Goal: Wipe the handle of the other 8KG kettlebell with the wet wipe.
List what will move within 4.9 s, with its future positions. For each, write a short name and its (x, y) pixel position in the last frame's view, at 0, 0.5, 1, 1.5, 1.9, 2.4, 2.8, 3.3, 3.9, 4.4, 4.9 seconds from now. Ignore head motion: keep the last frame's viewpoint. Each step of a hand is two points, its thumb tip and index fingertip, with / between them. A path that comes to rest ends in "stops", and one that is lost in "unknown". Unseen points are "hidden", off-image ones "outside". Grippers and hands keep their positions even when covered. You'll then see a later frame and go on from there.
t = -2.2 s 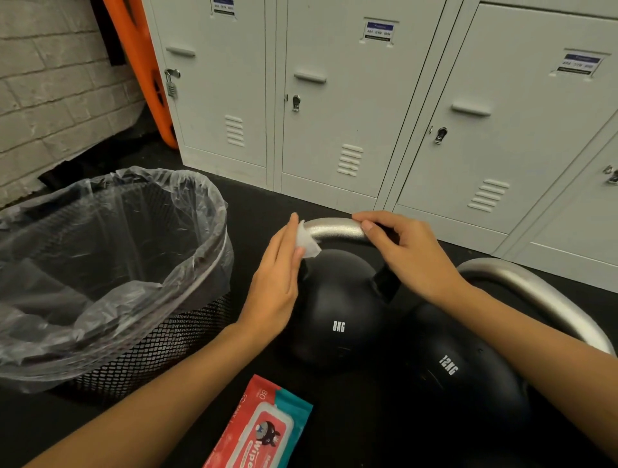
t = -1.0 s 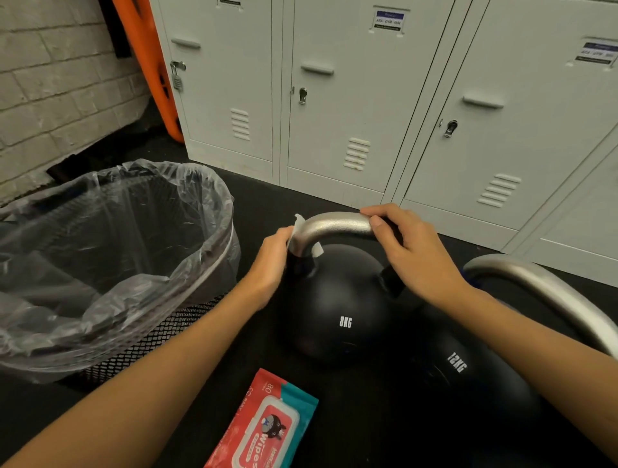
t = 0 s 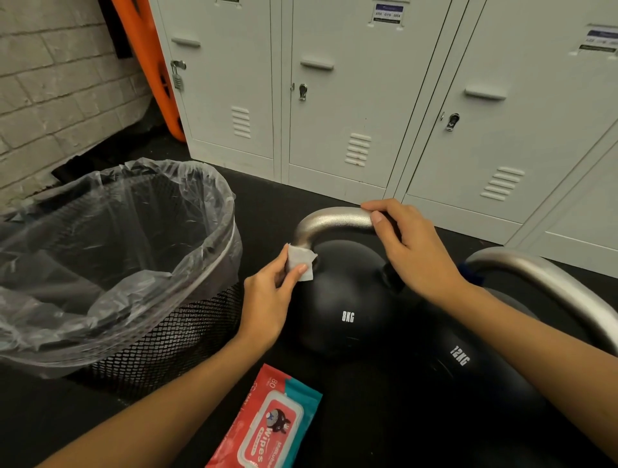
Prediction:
white wet wipe: (301, 262) (296, 258) (308, 235) (309, 230) (310, 229) (302, 261) (299, 259) (332, 224) (323, 216) (324, 234) (307, 258)
left hand: (302, 267)/(286, 241) (294, 263)/(287, 237) (288, 214)/(315, 227) (282, 190)/(328, 240) (280, 192)/(328, 231) (296, 267)/(287, 243) (296, 262)/(291, 249) (344, 225)/(333, 201) (296, 239)/(312, 210) (291, 217)/(312, 213) (289, 215)/(312, 215)
right hand: (376, 214)/(360, 205) (375, 215)/(359, 205) (375, 215)/(360, 205) (374, 217)/(360, 206) (375, 218)/(361, 205) (375, 218)/(361, 205) (374, 213)/(360, 204) (338, 211)/(323, 199) (326, 228)/(333, 206) (331, 248)/(332, 234) (308, 264)/(301, 256)

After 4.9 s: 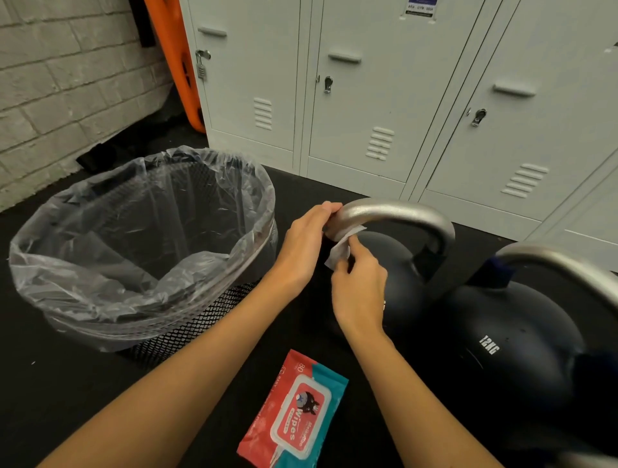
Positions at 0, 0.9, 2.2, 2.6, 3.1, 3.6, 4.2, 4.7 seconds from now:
white wet wipe: (342, 247) (342, 244) (354, 234) (349, 237) (412, 168) (364, 219) (373, 226) (386, 227)
left hand: (329, 204)/(351, 205) (322, 201)/(346, 203) (318, 192)/(345, 203) (319, 194)/(347, 202) (316, 188)/(349, 204) (321, 191)/(348, 201) (323, 195)/(350, 204) (328, 198)/(348, 204)
right hand: (343, 253)/(336, 245) (304, 267)/(333, 232) (317, 245)/(329, 220) (355, 223)/(349, 223) (408, 141)/(413, 164) (355, 184)/(382, 210) (351, 184)/(370, 222) (378, 180)/(372, 199)

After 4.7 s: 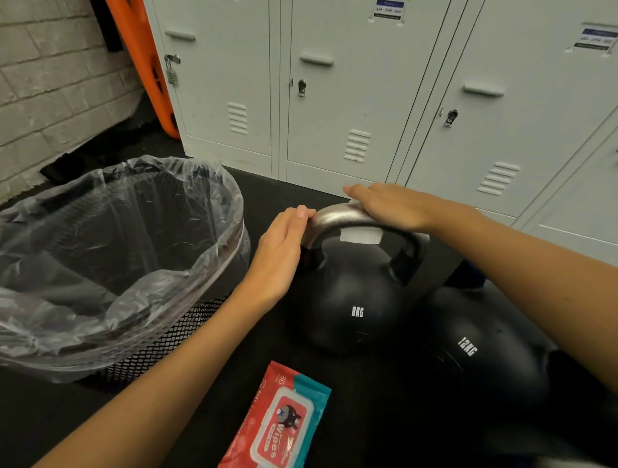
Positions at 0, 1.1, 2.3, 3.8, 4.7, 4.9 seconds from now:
white wet wipe: (361, 233) (396, 253) (405, 267) (359, 208) (309, 222) (303, 250)
left hand: (298, 206)/(320, 211) (311, 213)/(321, 217) (314, 216)/(321, 215) (340, 187)/(353, 179) (306, 220)/(324, 216) (301, 250)/(295, 228)
right hand: (349, 185)/(346, 204) (440, 254)/(404, 239) (444, 275)/(402, 257) (357, 213)/(353, 189) (373, 207)/(363, 205) (371, 207)/(361, 206)

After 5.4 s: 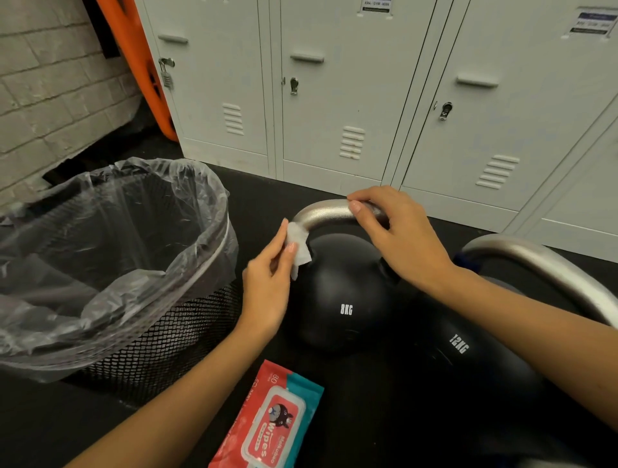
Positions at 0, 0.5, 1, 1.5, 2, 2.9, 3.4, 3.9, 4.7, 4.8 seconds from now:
white wet wipe: (298, 246) (297, 251) (300, 229) (361, 218) (363, 200) (293, 221) (331, 222) (291, 232) (283, 256) (282, 257)
left hand: (295, 246)/(285, 218) (305, 258)/(283, 232) (306, 235)/(294, 203) (383, 230)/(352, 149) (314, 237)/(305, 200) (320, 248)/(282, 197) (305, 279)/(275, 234) (277, 291)/(264, 251) (318, 300)/(286, 262) (319, 301)/(285, 264)
right hand: (356, 203)/(347, 201) (356, 205)/(347, 202) (378, 192)/(363, 194) (363, 201)/(358, 172) (374, 198)/(361, 207) (294, 196)/(307, 211) (315, 197)/(326, 222) (292, 269)/(285, 257) (278, 247)/(284, 237) (276, 247)/(283, 237)

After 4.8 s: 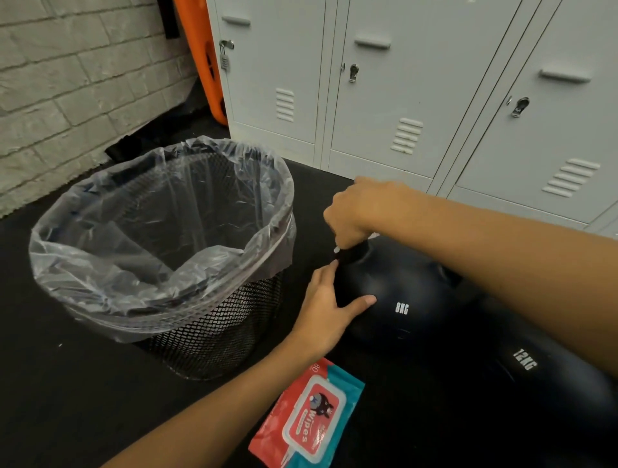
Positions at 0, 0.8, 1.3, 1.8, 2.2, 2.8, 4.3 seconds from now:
white wet wipe: (338, 248) (377, 229) (440, 231) (361, 196) (441, 193) (479, 249) (451, 199)
left hand: (373, 296)/(337, 255) (368, 281)/(332, 253) (379, 253)/(346, 214) (374, 249)/(347, 216) (374, 253)/(349, 215) (369, 249)/(351, 215) (363, 251)/(356, 219)
right hand: (334, 237)/(339, 228) (341, 214)/(367, 218) (448, 191)/(444, 214) (378, 184)/(368, 188) (461, 194)/(437, 200) (494, 245)/(471, 237) (465, 207)/(453, 186)

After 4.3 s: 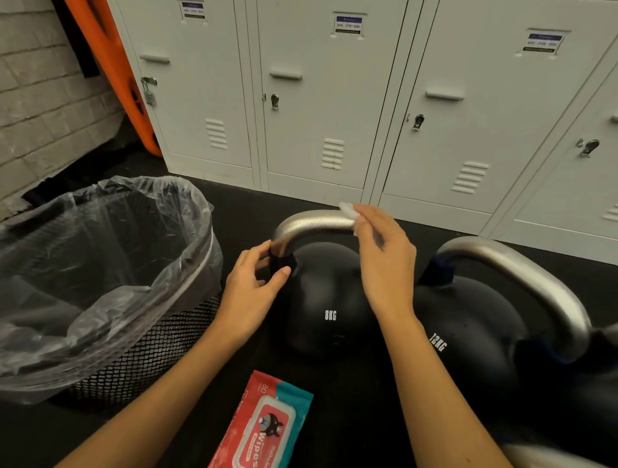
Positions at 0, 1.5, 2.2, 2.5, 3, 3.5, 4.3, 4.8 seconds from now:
white wet wipe: (350, 211) (385, 259) (383, 273) (390, 260) (379, 275) (329, 267) (280, 287) (287, 277)
left hand: (287, 267)/(277, 238) (290, 279)/(269, 237) (287, 281)/(270, 239) (284, 280)/(270, 238) (283, 281)/(269, 239) (280, 281)/(270, 239) (268, 284)/(271, 242) (267, 286)/(270, 241)
right hand: (362, 217)/(349, 201) (392, 259)/(399, 243) (370, 278)/(391, 263) (396, 254)/(387, 244) (392, 265)/(377, 260) (332, 270)/(343, 251) (287, 295)/(289, 257) (288, 306)/(290, 287)

